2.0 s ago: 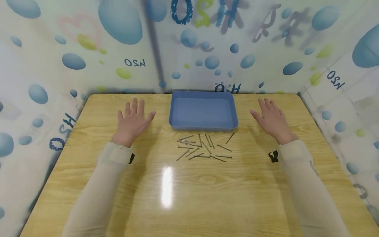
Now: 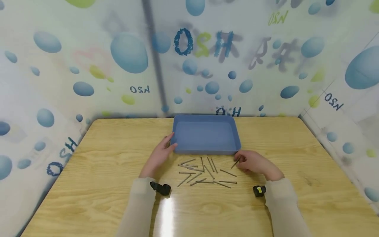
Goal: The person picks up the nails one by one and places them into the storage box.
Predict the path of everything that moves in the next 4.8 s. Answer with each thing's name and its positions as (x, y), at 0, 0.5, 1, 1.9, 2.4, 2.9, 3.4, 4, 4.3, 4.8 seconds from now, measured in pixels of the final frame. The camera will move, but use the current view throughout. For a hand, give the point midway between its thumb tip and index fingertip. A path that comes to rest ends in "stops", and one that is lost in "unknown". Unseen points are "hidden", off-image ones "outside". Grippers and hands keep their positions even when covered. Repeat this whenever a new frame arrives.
metal nail: (236, 163) (233, 164) (233, 165) (236, 163) (235, 144) (229, 138) (228, 137) (222, 143) stops
right hand: (232, 163) (232, 165) (234, 168) (237, 163) (230, 144) (226, 138) (224, 140) (217, 145) (216, 149) (217, 152)

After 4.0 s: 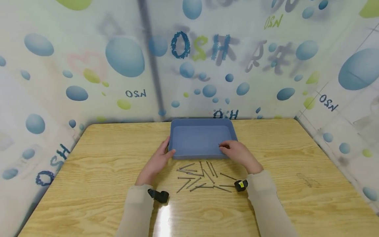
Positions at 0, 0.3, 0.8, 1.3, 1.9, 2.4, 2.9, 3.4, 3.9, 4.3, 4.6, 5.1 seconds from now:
metal nail: (229, 176) (229, 176) (229, 176) (229, 176) (229, 176) (229, 176) (229, 176) (229, 176) (224, 177) (222, 173) (220, 170) (218, 166)
right hand: (216, 147) (215, 152) (216, 154) (216, 151) (219, 145) (216, 153) (220, 169) (224, 177) (225, 178) (225, 175) (220, 172) (216, 169)

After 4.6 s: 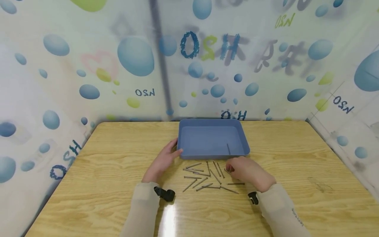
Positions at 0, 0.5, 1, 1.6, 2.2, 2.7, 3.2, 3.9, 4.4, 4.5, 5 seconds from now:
metal nail: (227, 170) (225, 166) (225, 165) (224, 159) (222, 146) (222, 140) (224, 142) (221, 145) stops
right hand: (227, 172) (222, 169) (221, 167) (219, 161) (220, 146) (221, 142) (222, 144) (218, 150) stops

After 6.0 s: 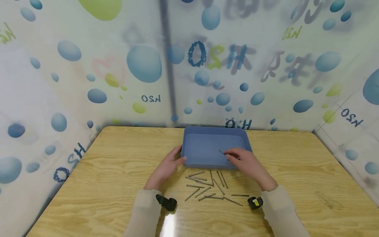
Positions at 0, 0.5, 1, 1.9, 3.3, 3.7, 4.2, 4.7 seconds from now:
metal nail: (219, 187) (219, 187) (219, 187) (219, 187) (217, 185) (216, 181) (216, 176) (212, 174)
right hand: (222, 155) (217, 163) (214, 177) (212, 187) (214, 186) (215, 185) (214, 180) (209, 174)

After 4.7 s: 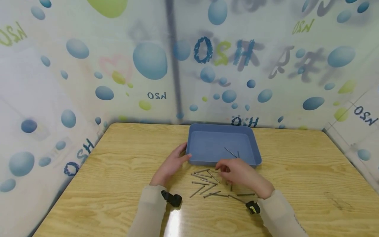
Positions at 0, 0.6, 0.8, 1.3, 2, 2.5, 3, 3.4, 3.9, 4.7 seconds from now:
metal nail: (217, 172) (219, 167) (221, 162) (225, 152) (232, 147) (233, 150) stops
right hand: (214, 172) (215, 168) (217, 163) (226, 151) (231, 149) (231, 153) (231, 154) (230, 157) stops

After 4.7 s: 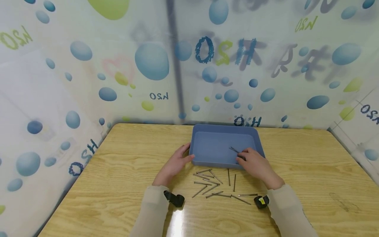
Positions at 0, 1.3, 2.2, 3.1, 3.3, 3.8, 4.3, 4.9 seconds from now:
right hand: (234, 157) (233, 157) (233, 156) (220, 165) (216, 171) (211, 185) (211, 190) (212, 192)

